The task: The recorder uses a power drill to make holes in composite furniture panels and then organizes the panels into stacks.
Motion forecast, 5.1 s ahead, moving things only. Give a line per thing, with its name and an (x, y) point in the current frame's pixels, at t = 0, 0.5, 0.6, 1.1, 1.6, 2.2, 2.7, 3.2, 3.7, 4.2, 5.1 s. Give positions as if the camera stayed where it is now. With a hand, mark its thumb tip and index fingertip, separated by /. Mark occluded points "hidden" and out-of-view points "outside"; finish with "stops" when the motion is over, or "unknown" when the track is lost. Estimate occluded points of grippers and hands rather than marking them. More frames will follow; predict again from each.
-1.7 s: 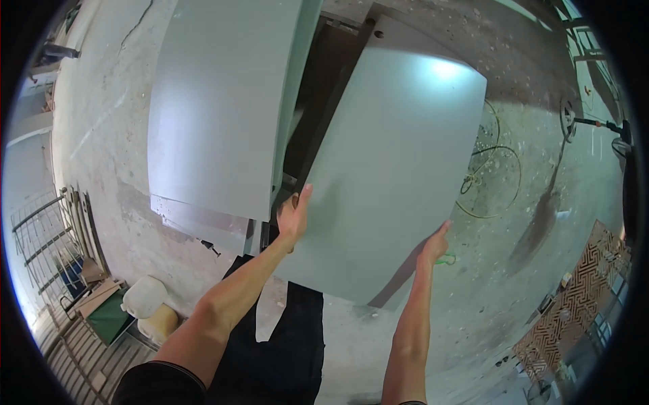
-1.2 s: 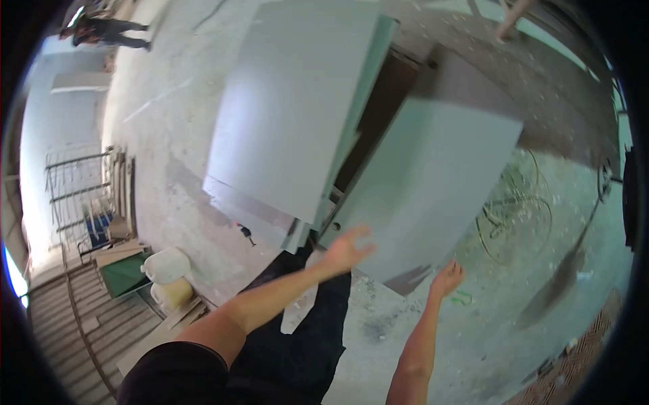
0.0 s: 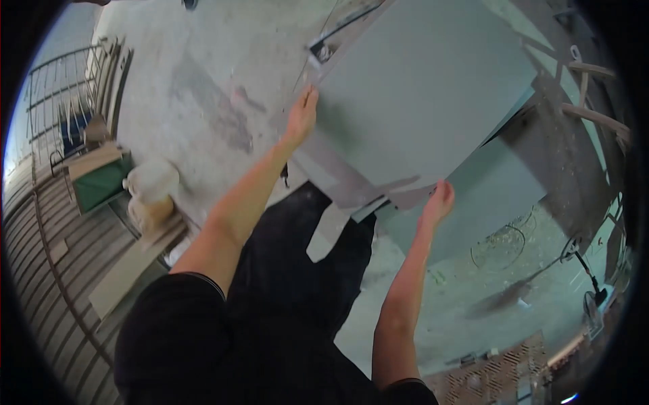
gray panel with blue sticker: (421, 91) (433, 113) (439, 116) (474, 139) (346, 61) (334, 96) (376, 118) (397, 125) (396, 116) (413, 140) (415, 114)
left hand: (315, 92)/(311, 88) (351, 159)/(342, 146) (355, 168)/(344, 152) (422, 154)/(402, 125) (268, 46)/(276, 48) (244, 89)/(261, 92) (330, 167)/(341, 165) (378, 183)/(387, 194) (274, 93)/(267, 93) (323, 162)/(297, 159) (311, 158)/(305, 155)
right hand: (443, 182)/(445, 181) (484, 181)/(474, 181) (484, 183)/(476, 181) (453, 250)/(454, 251) (316, 206)/(315, 202) (386, 203)/(377, 195) (476, 171)/(464, 184) (500, 156)/(494, 159) (447, 219)/(443, 216) (502, 199)/(506, 203) (344, 84)/(351, 68)

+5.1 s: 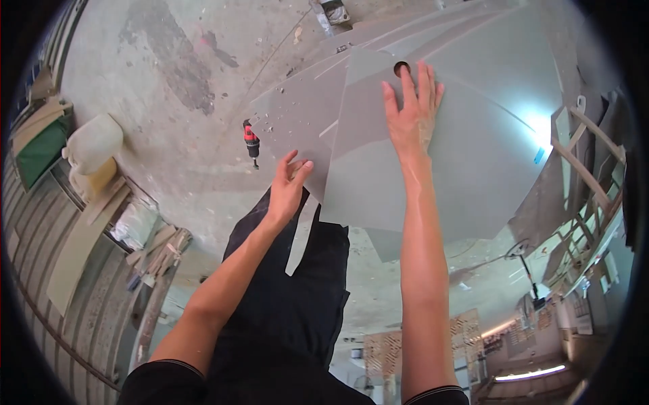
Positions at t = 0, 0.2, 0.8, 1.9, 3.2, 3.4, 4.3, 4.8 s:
left hand: (310, 166)/(297, 152) (297, 161)/(289, 151) (286, 179)/(287, 188) (157, 383)/(157, 379) unknown
right hand: (386, 85)/(402, 67) (391, 87)/(405, 70) (389, 131)/(408, 112) (196, 383)/(195, 379) unknown

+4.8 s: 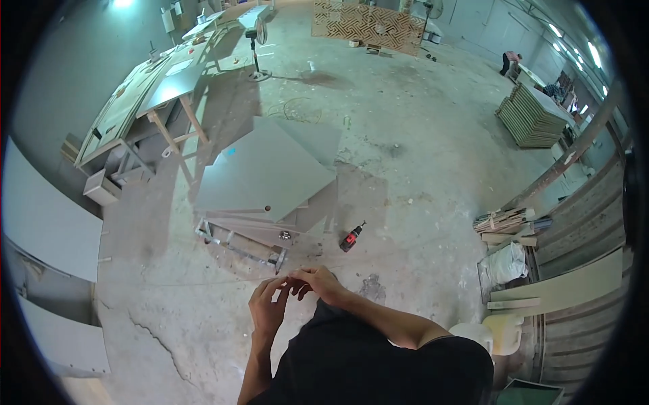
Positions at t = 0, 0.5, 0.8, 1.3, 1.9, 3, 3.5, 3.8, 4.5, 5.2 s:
red and black cordless drill: (351, 239) (351, 239) (351, 239) (351, 239) (351, 239) (350, 233) (359, 231) (345, 220) (276, 206) (266, 198)
left hand: (288, 287)/(284, 277) (276, 266)/(274, 262) (289, 238)/(288, 238) (296, 215)/(295, 215) (264, 216)/(268, 216) (291, 268)/(287, 264) (322, 233)/(319, 236) (322, 217)/(319, 224) (281, 225)/(286, 221) (271, 207)/(278, 216)
right hand: (294, 272)/(289, 281) (278, 252)/(280, 264) (298, 228)/(297, 241) (381, 292)/(379, 296) (334, 307)/(333, 307) (342, 242)/(345, 249) (357, 252)/(364, 253) (345, 247)/(354, 240) (282, 232)/(290, 222) (273, 207)/(282, 207)

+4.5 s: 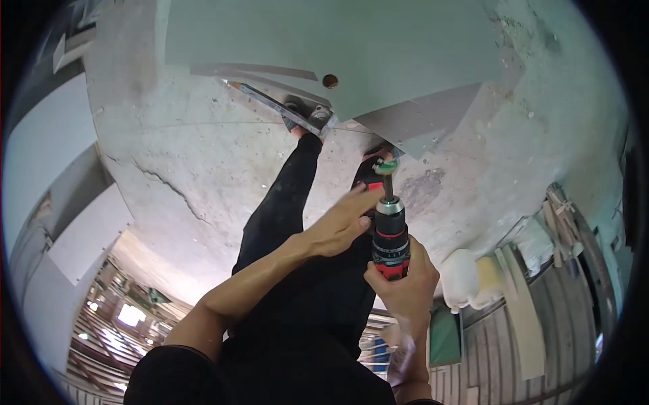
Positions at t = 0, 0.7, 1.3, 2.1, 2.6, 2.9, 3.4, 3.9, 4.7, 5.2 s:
red and black cordless drill: (389, 233) (393, 168) (374, 141) (379, 119) (358, 120) (353, 118) (360, 112) stops
left hand: (381, 232)/(391, 192) (371, 176)/(377, 164) (244, 40)/(243, 44) outside outside outside outside outside stops
right hand: (377, 264)/(402, 235) (377, 185)/(400, 169) (349, 148)/(356, 140) (365, 141)/(369, 128) (358, 144)/(366, 129) (357, 136)/(361, 119) (365, 120)/(373, 103) (366, 118)/(372, 103) stops

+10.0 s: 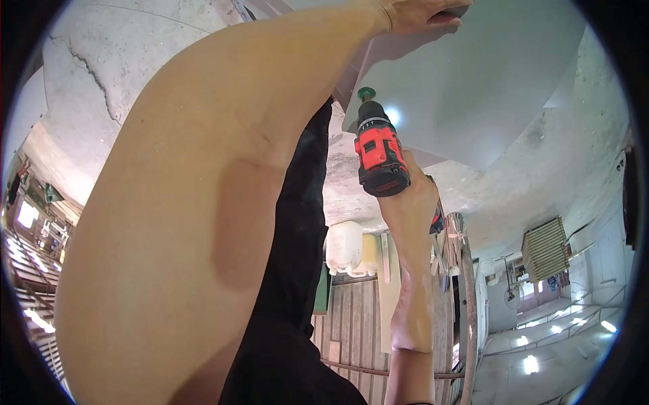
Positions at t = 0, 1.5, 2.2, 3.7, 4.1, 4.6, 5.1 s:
right hand: (378, 169)/(393, 165) (385, 172)/(392, 155) (368, 165)/(386, 167) (368, 172)/(378, 168) (366, 168)/(381, 164) (373, 170)/(384, 165) (372, 176)/(380, 175)

